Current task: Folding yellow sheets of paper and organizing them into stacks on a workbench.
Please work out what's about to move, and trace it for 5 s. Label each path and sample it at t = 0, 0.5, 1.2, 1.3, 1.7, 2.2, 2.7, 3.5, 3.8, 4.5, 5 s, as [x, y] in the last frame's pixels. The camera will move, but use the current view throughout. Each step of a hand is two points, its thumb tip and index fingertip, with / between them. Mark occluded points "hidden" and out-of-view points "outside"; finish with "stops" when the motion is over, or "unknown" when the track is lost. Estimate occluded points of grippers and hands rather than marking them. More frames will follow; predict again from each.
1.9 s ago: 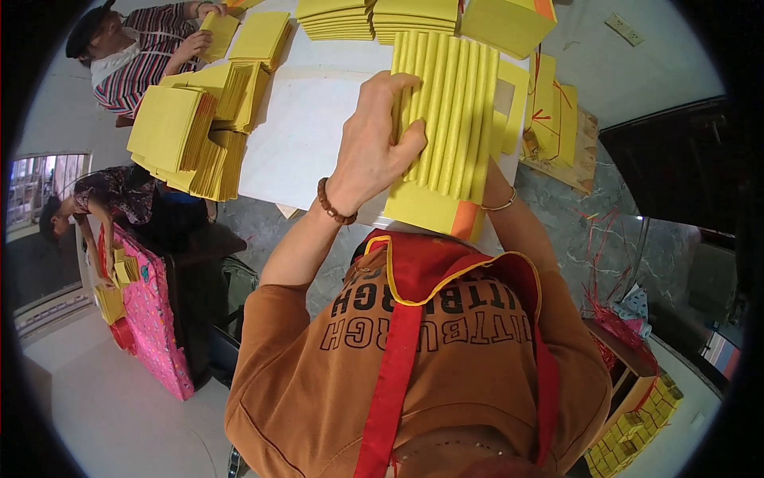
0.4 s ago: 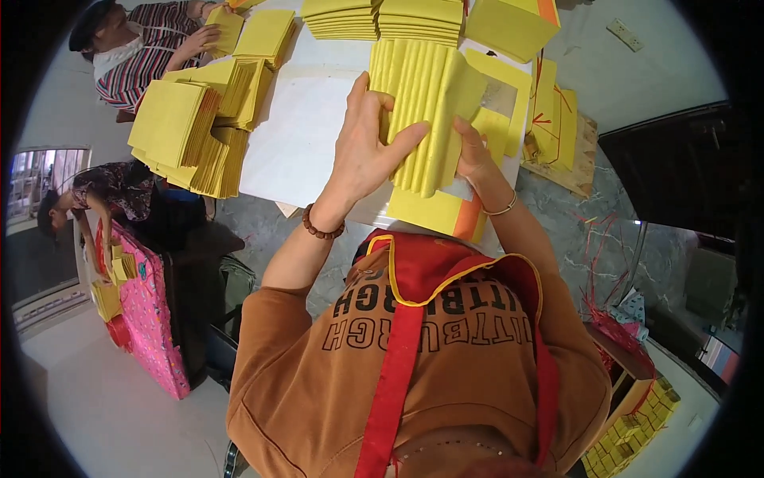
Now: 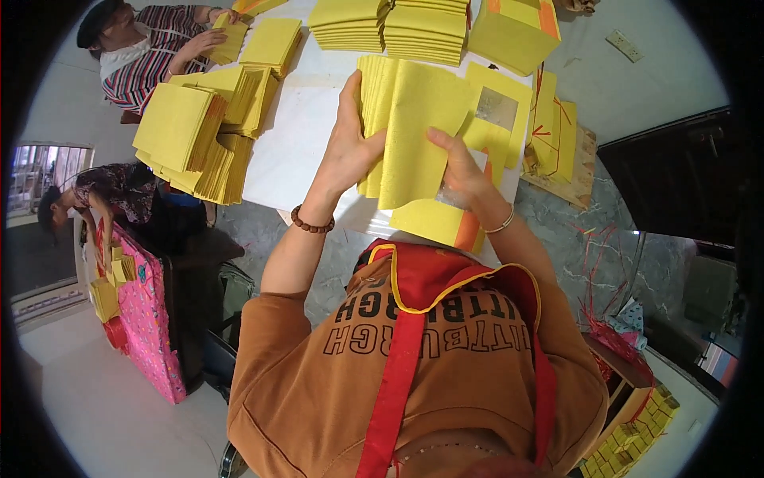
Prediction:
stack of folded yellow papers: [380, 119] [365, 89] [353, 105] [350, 103] [364, 73] [394, 68] [409, 73] stops
folded yellow paper: [424, 131] [392, 129] [410, 133] [419, 134] [497, 151] [500, 156] [498, 157] [494, 155] [493, 155] [398, 132] [343, 129]
left hand: [393, 128]/[355, 77] [371, 102]/[370, 50] [349, 94]/[340, 53] [343, 90]/[335, 55] [339, 70]/[353, 66] [382, 70]/[388, 73] [408, 78]/[406, 78] [414, 70]/[412, 72] [405, 69]/[406, 78] [364, 105]/[368, 93] [317, 143]/[322, 139]
right hand: [426, 131]/[411, 118] [410, 127]/[390, 115] [422, 126]/[401, 119] [432, 130]/[411, 124] [512, 148]/[494, 136] [519, 156]/[503, 143] [517, 157]/[501, 145] [515, 157]/[498, 146] [515, 155]/[499, 144] [479, 134]/[471, 122] [521, 174]/[518, 165]

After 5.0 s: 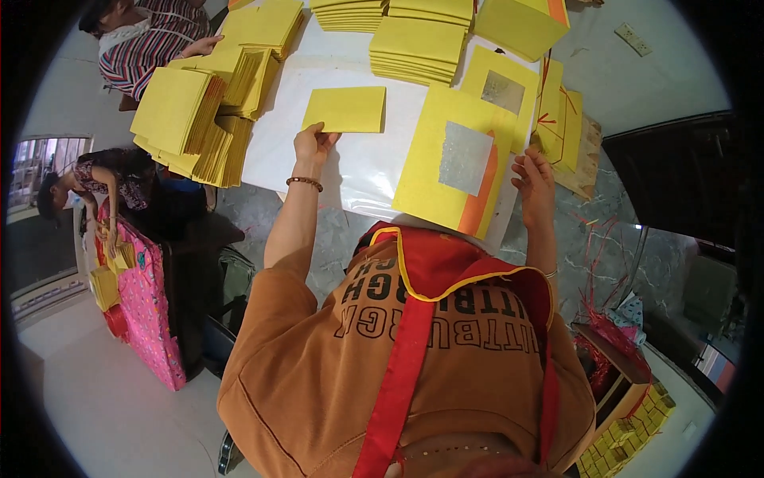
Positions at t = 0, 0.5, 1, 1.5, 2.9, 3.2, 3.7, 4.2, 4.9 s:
stack of flat yellow foil sheets: [455, 159] [455, 159] [463, 162] [493, 229] stops
left hand: [319, 123]/[324, 119] [339, 142]/[331, 134] [407, 147]/[421, 143] [412, 153]/[417, 140] [438, 178]/[437, 183] [437, 176]/[435, 183] [444, 209]/[474, 197] [441, 230]/[471, 205] [452, 209]/[480, 199]
right hand: [527, 158]/[525, 150] [524, 166]/[522, 157] [515, 173]/[500, 155] [521, 183]/[521, 165] [501, 193]/[495, 180] [485, 202]/[493, 177] [493, 192]/[491, 186] [500, 188]/[493, 185] [503, 186]/[496, 187]

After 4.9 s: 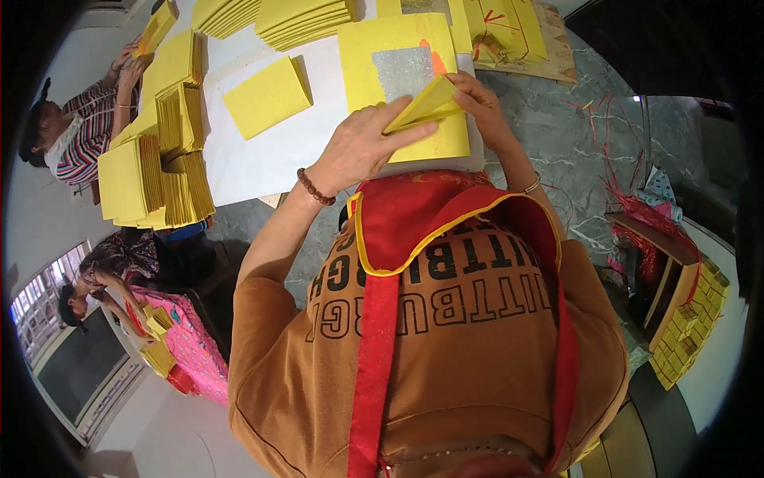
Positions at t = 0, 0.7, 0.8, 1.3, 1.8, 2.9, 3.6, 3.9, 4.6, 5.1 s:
yellow sheet with silver foil: [406, 96] [407, 94] [407, 93] [406, 91] [400, 102] [394, 74] [397, 78] [397, 80] [254, 94] [271, 94]
left hand: [402, 140]/[425, 117] [400, 143]/[418, 123] [393, 133]/[403, 113] [367, 126]/[373, 93] [365, 148]/[375, 127] [390, 87]/[381, 54] [418, 120]/[416, 72] [410, 116]/[418, 78] [261, 112]/[263, 88] [281, 121]/[291, 90]
right hand: [454, 93]/[448, 97] [464, 97]/[451, 94] [454, 104]/[447, 94] [446, 111]/[449, 100] [445, 142]/[443, 127] [441, 89]/[450, 71] [440, 104]/[460, 74] [452, 101]/[460, 77] [438, 120]/[454, 79] [442, 119]/[456, 83]

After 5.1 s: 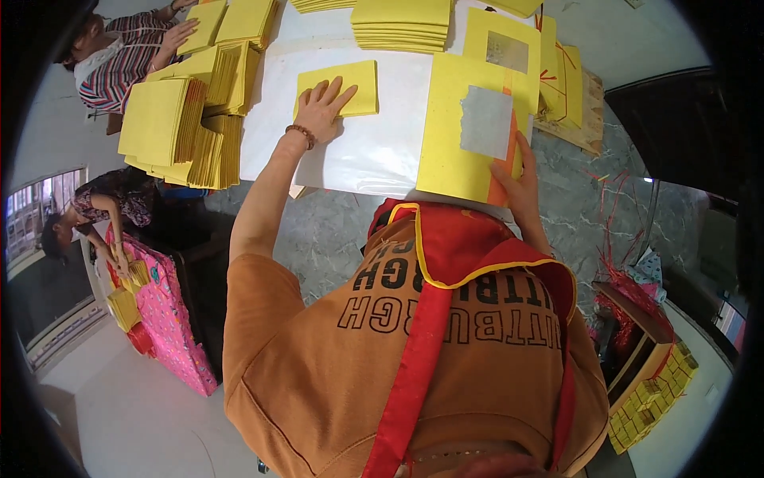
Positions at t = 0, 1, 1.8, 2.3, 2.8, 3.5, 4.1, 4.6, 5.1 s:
yellow sheet with silver foil: [338, 87] [363, 89] stops
left hand: [334, 116]/[354, 90] [460, 193]/[469, 174] [453, 158]/[452, 160] [453, 173]/[456, 159] [420, 142]/[451, 134] [441, 125]/[425, 126] [443, 112]/[430, 108] [482, 143]/[488, 114] [477, 161]/[494, 123]
right hand: [494, 166]/[513, 137] [525, 146]/[508, 135] [532, 147]/[511, 135] [495, 170]/[510, 140] [503, 160]/[512, 137] [512, 156]/[516, 142] [512, 142]/[525, 127] [507, 144]/[524, 128] [503, 156]/[523, 131]

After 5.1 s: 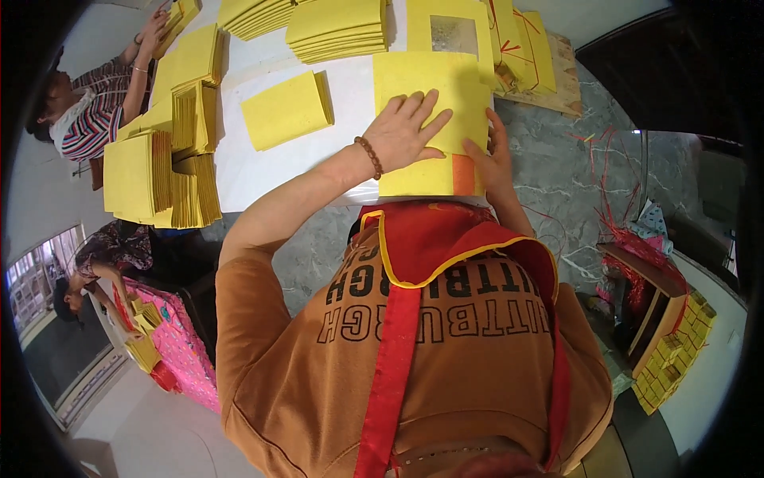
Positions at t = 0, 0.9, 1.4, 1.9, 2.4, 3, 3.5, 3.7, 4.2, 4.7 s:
yellow sheet with silver foil: [434, 115] [278, 106] [289, 109] stops
left hand: [440, 153]/[449, 110] [272, 129]/[282, 101] [281, 138]/[302, 107] [327, 135]/[338, 98] [418, 194]/[430, 173] [418, 180]/[416, 176] [412, 166]/[411, 167] [412, 166]/[411, 166] [412, 168]/[410, 166] [423, 190]/[454, 176]
right hand: [466, 142]/[484, 111] [459, 154]/[480, 118] [457, 154]/[480, 118] [469, 145]/[467, 127] [482, 135]/[465, 127] [486, 133]/[467, 127] [484, 159]/[472, 130] [472, 177]/[469, 132] [471, 168]/[469, 132] [473, 156]/[469, 135]

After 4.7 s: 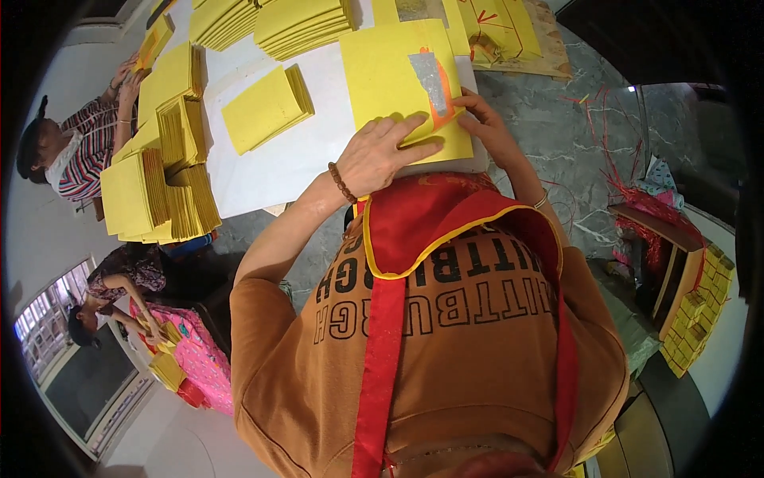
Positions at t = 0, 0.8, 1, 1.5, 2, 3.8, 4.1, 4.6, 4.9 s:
yellow sheet with narrow foil patch: [405, 93] [404, 89] [404, 89] [404, 90] [405, 89] [408, 75] [409, 106] [406, 90] [403, 89]
left hand: [410, 162]/[438, 142] [401, 139]/[421, 121] [406, 153]/[431, 138] [408, 172]/[431, 140] [409, 168]/[426, 140] [363, 106]/[370, 82] [367, 139]/[375, 120] [364, 93]/[360, 91] [367, 90]/[366, 90]
right hand: [457, 120]/[450, 101] [461, 118]/[452, 99] [459, 123]/[450, 99] [461, 109]/[450, 101] [477, 99]/[451, 101] [456, 91]/[454, 74] [459, 132]/[453, 118] [448, 103]/[452, 85] [445, 96]/[447, 77]

